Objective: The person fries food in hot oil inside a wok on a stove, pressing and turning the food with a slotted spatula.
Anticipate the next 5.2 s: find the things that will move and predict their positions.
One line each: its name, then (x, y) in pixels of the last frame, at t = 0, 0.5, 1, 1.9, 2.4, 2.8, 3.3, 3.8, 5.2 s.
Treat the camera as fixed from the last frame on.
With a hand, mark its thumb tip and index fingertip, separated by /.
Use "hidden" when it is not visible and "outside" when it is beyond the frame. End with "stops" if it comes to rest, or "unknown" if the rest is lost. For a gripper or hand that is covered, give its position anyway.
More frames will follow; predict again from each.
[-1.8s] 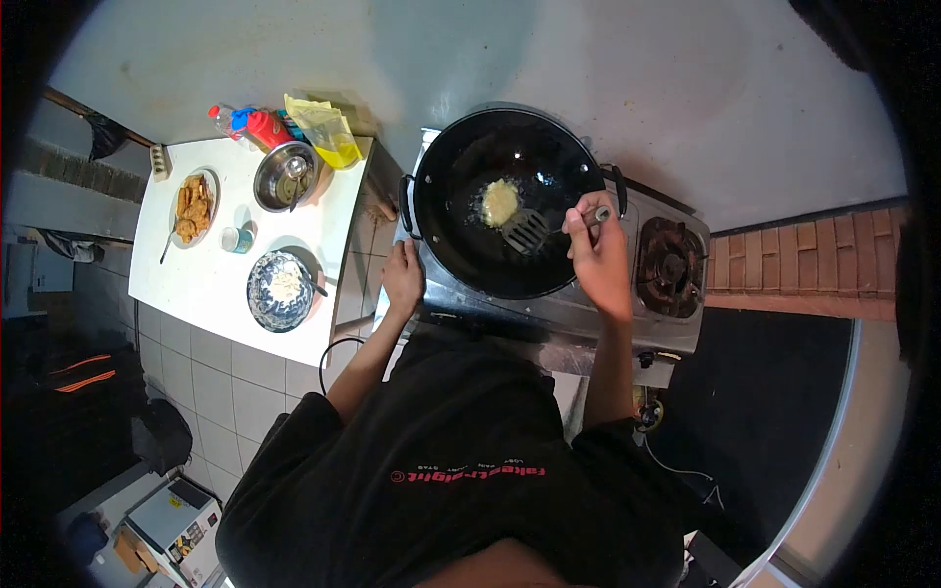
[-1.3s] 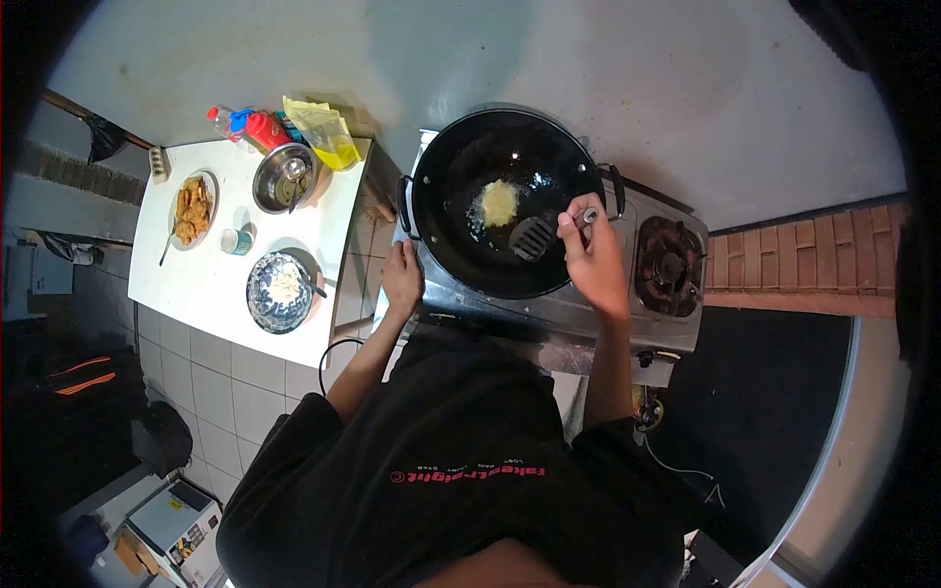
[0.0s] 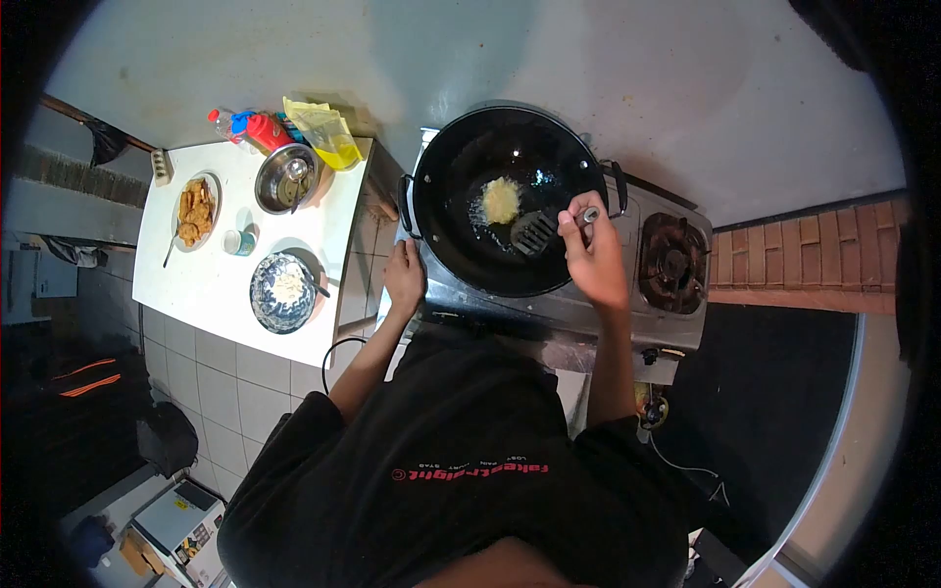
slotted spatula: (541, 231) (539, 228) (541, 232) (543, 235) (539, 229) (540, 232) (539, 227) hidden (534, 253)
left hand: (409, 241)/(409, 246) (410, 241)/(408, 244) (409, 240)/(410, 248) (409, 241)/(409, 246) (410, 241)/(409, 245) (410, 241)/(409, 247) (410, 241)/(409, 246) (409, 241)/(408, 246) (438, 577)/(450, 558)

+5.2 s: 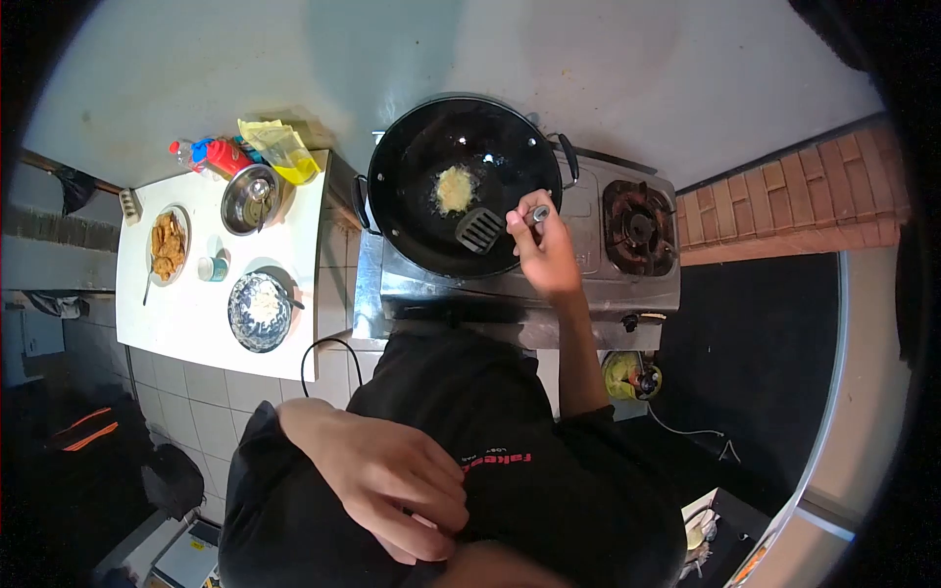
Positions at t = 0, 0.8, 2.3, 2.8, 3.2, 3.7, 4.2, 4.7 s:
slotted spatula: (487, 228) (476, 240) (482, 224) (497, 218) (509, 204) (497, 207) (501, 217) (488, 221)
left hand: (418, 552)/(431, 533) (370, 569)/outside (393, 583)/(527, 577) (420, 507)/(492, 476) (340, 506)/(371, 503) (396, 294)/(379, 269) (412, 321)/(386, 282) (407, 326)/(384, 289)
right hand: (512, 212)/(522, 218) (508, 207)/(517, 214) (516, 215)/(521, 219) (526, 210)/(532, 216) (533, 192)/(542, 189) (515, 172)/(529, 173) (509, 176)/(524, 176) (506, 177)/(520, 176)

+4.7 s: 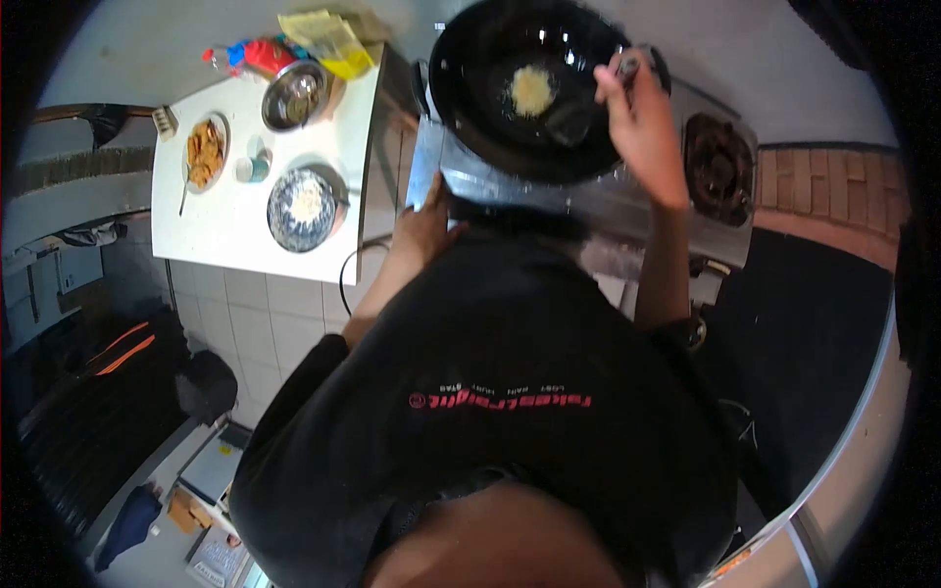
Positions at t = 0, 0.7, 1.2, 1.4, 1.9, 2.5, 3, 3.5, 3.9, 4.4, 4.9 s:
slotted spatula: (575, 118) (579, 112) (584, 108) (583, 106) (573, 102) (575, 101) (574, 111) (573, 111) (577, 109) (603, 116) (563, 122)
left hand: (463, 231)/(440, 187) (480, 191)/(463, 201) (476, 164)/(465, 190) (474, 168)/(463, 189) (464, 158)/(457, 185) (460, 157)/(458, 189) (460, 162)/(455, 193) (460, 162)/(456, 195) (459, 160)/(455, 192) (449, 156)/(458, 180) (459, 160)/(459, 194)
right hand: (601, 71)/(616, 74) (611, 73)/(623, 80) (606, 72)/(617, 77) (609, 72)/(622, 77) (610, 72)/(619, 76) (610, 69)/(619, 73) (603, 92)/(613, 96) (603, 113)/(613, 117) (601, 113)/(613, 125) (602, 133)/(612, 134) (582, 131)/(589, 142)

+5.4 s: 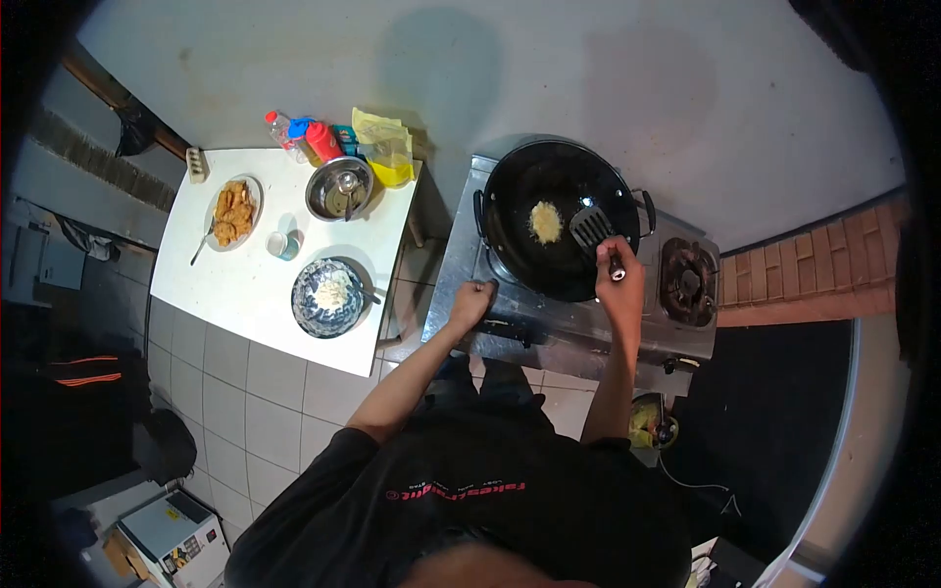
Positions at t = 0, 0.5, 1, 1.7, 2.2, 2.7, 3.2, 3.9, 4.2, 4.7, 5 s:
slotted spatula: (594, 234) (603, 236) (617, 234) (608, 230) (605, 226) (609, 247) (599, 244) (614, 231) (615, 232) (614, 228) (610, 226)
right hand: (602, 246)/(605, 250) (608, 242)/(612, 256) (623, 243)/(624, 246) (619, 235)/(620, 243) (616, 221)/(614, 226) (619, 199)/(627, 220) (617, 195)/(619, 213) (621, 190)/(623, 207) (622, 174)/(631, 202) (623, 168)/(626, 194) (620, 167)/(624, 195)

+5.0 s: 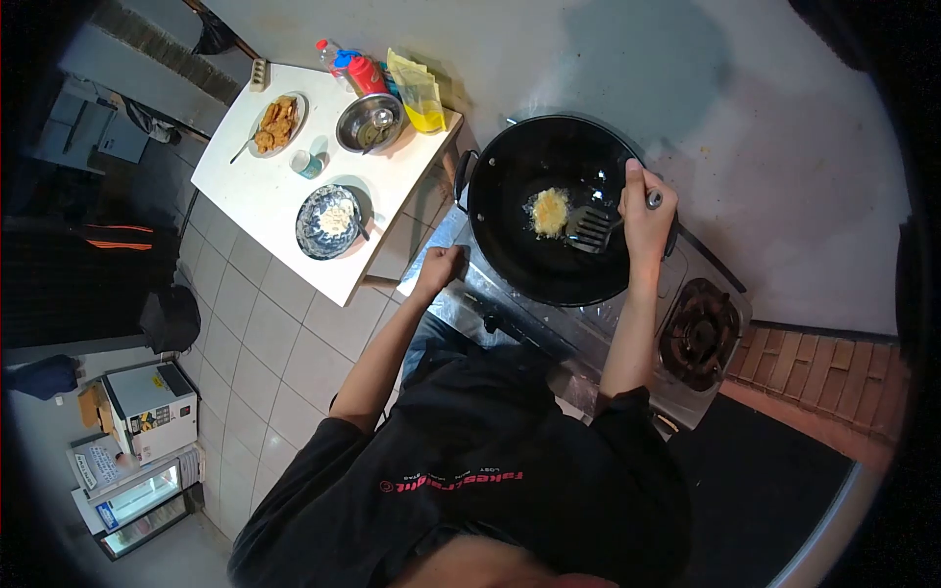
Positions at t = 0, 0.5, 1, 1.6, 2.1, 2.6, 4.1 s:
slotted spatula: (598, 228) (602, 231) (597, 230) (609, 233) (598, 229) (605, 232) (573, 242)
right hand: (630, 159)/(629, 197) (633, 165)/(632, 195) (634, 167)/(632, 195) (634, 173)/(638, 207) (635, 178)/(634, 212) (634, 174)/(636, 210) (636, 205)/(624, 231)

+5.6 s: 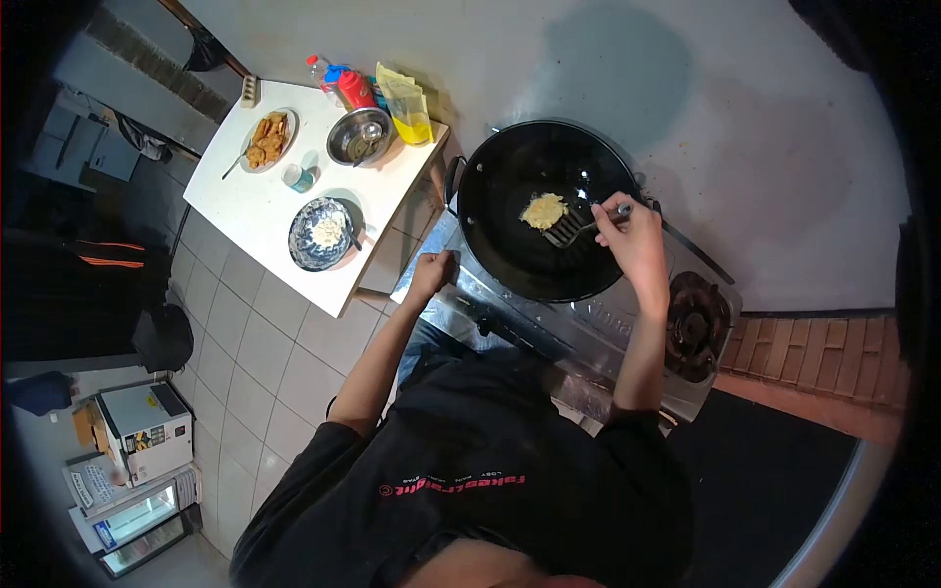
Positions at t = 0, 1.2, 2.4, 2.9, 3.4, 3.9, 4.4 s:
slotted spatula: (570, 229) (587, 232) (576, 251) (570, 245) (569, 244) (567, 248) (566, 236)

